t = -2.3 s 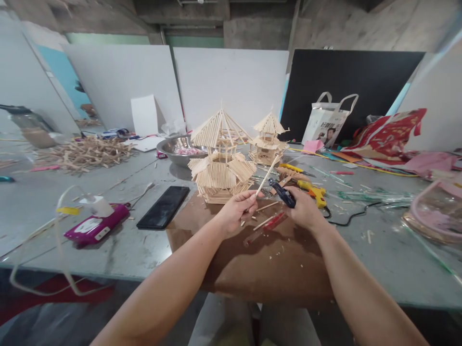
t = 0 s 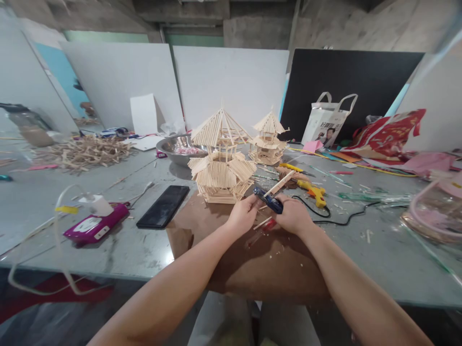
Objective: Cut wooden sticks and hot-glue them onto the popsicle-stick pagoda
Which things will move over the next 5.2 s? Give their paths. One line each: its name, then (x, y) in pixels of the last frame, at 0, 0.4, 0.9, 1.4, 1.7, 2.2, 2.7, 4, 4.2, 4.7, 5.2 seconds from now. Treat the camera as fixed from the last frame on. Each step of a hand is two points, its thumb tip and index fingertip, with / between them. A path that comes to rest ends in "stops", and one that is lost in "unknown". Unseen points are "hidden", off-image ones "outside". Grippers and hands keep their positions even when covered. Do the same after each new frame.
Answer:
dark blue cutting pliers: (276, 206) (277, 207) (277, 206) (276, 206) (277, 207) (277, 210) (275, 207) (277, 206) (276, 208) (280, 219) (280, 219)
thin wooden stick: (278, 185) (278, 187) (278, 185) (279, 185) (280, 185) (280, 189) (277, 186) (274, 188) (273, 189) (273, 198) (270, 206)
left hand: (264, 201)/(268, 204) (264, 203)/(264, 212) (264, 202)/(264, 209) (267, 203)/(268, 210) (265, 204)/(264, 213) (263, 208)/(263, 218) (264, 203)/(264, 211) (261, 202)/(260, 213) (258, 202)/(256, 211) (259, 207)/(254, 212) (260, 210)/(255, 214)
right hand: (275, 212)/(273, 204) (271, 212)/(270, 202) (272, 211)/(273, 207) (274, 213)/(271, 202) (272, 212)/(269, 201) (274, 217)/(267, 206) (273, 213)/(272, 207) (271, 212)/(278, 198) (270, 216)/(275, 199) (269, 203)/(269, 198) (266, 207)/(269, 210)

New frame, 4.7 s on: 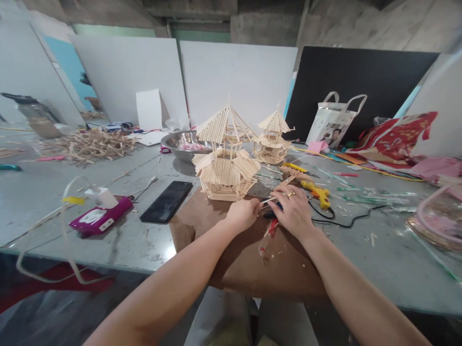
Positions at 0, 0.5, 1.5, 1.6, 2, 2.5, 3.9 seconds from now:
thin wooden stick: (276, 197) (273, 205) (279, 197) (281, 196) (279, 198) (237, 150) (224, 138)
left hand: (261, 205)/(256, 211) (263, 209)/(257, 213) (263, 206)/(267, 200) (267, 207)/(269, 203) (270, 211)/(269, 212) (238, 165)/(239, 172) (227, 146)/(223, 150)
right hand: (272, 202)/(272, 197) (268, 206)/(271, 209) (283, 191)/(282, 191) (285, 191)/(285, 190) (283, 192)/(284, 192) (276, 196)/(275, 193) (272, 202)/(269, 202)

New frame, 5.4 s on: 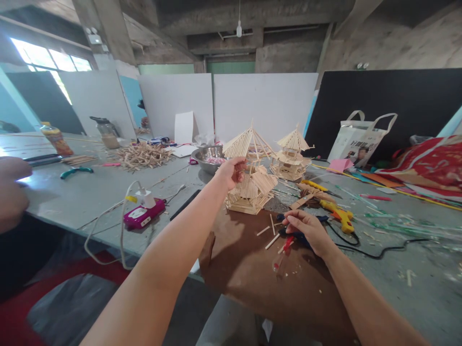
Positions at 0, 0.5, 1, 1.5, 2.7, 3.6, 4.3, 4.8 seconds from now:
thin wooden stick: (248, 150) (248, 149) (248, 154) (258, 174) (278, 193) stops
yellow hot glue gun: (339, 213) (339, 213) (339, 213) (336, 206) (348, 163) (272, 145) stops
left hand: (245, 160)/(245, 162) (246, 159)/(246, 162) (248, 162)/(247, 166) (259, 190)/(257, 194) (270, 205)/(270, 210) stops
right hand: (288, 218)/(286, 217) (289, 217)/(286, 217) (293, 213)/(290, 214) (338, 208)/(340, 208) (346, 173)/(342, 180) (274, 162)/(276, 157) (272, 162)/(270, 154) (272, 162)/(274, 156)

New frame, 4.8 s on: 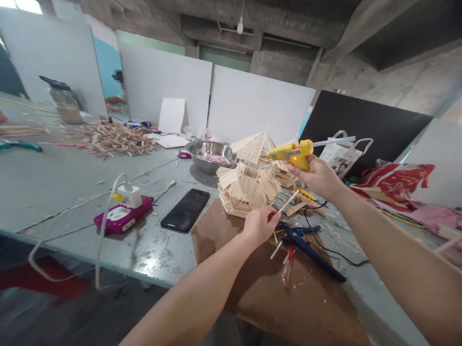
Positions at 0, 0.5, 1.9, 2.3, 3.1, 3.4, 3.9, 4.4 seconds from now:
thin wooden stick: (288, 203) (287, 202) (286, 200) (286, 200) (268, 165) (264, 153) stops
yellow hot glue gun: (295, 152) (301, 150) (296, 146) (297, 147) (347, 196) (341, 210) stops
left hand: (279, 214)/(277, 219) (278, 214)/(277, 218) (277, 213)/(276, 217) (277, 212)/(276, 216) (265, 180)/(264, 187) (262, 166)/(259, 173) stops
right hand: (291, 170)/(291, 163) (295, 164)/(298, 163) (287, 159)/(291, 157) (287, 159)/(293, 158) (340, 203)/(336, 203) (338, 220)/(331, 217) (335, 221)/(329, 219) (334, 221)/(329, 220)

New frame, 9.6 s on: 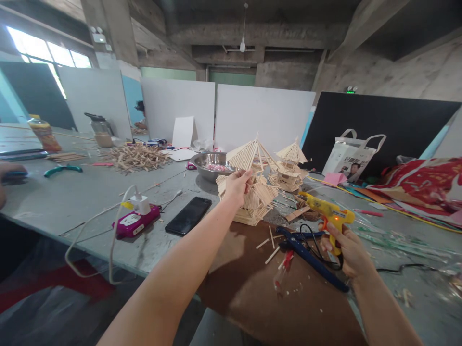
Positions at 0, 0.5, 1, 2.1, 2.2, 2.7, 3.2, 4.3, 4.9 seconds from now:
left hand: (253, 170)/(249, 178) (252, 171)/(249, 179) (250, 171)/(247, 178) (253, 180)/(251, 187) (254, 182)/(254, 186) (259, 162)/(258, 148) (259, 161)/(258, 148) (229, 174)/(230, 174) (289, 222)/(285, 228)

